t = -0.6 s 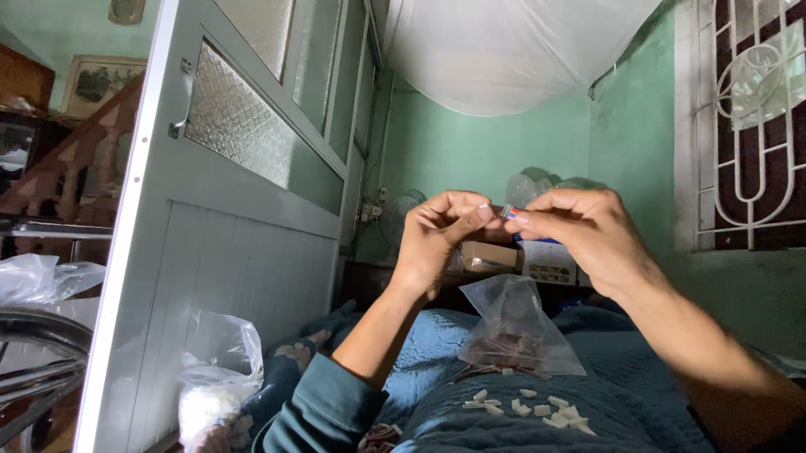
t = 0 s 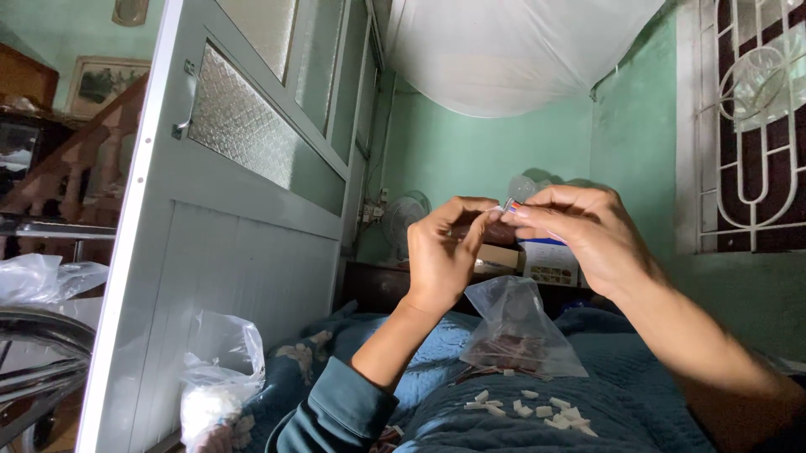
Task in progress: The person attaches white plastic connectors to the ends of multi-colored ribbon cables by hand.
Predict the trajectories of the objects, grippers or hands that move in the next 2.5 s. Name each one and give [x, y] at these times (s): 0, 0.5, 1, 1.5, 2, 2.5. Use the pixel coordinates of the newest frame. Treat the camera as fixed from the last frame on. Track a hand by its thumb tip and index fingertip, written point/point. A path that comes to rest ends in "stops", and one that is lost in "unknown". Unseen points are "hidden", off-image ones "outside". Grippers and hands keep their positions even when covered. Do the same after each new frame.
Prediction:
left hand: [501, 214]/[501, 209] [490, 202]/[496, 191] [493, 204]/[500, 193] [500, 210]/[503, 202] stops

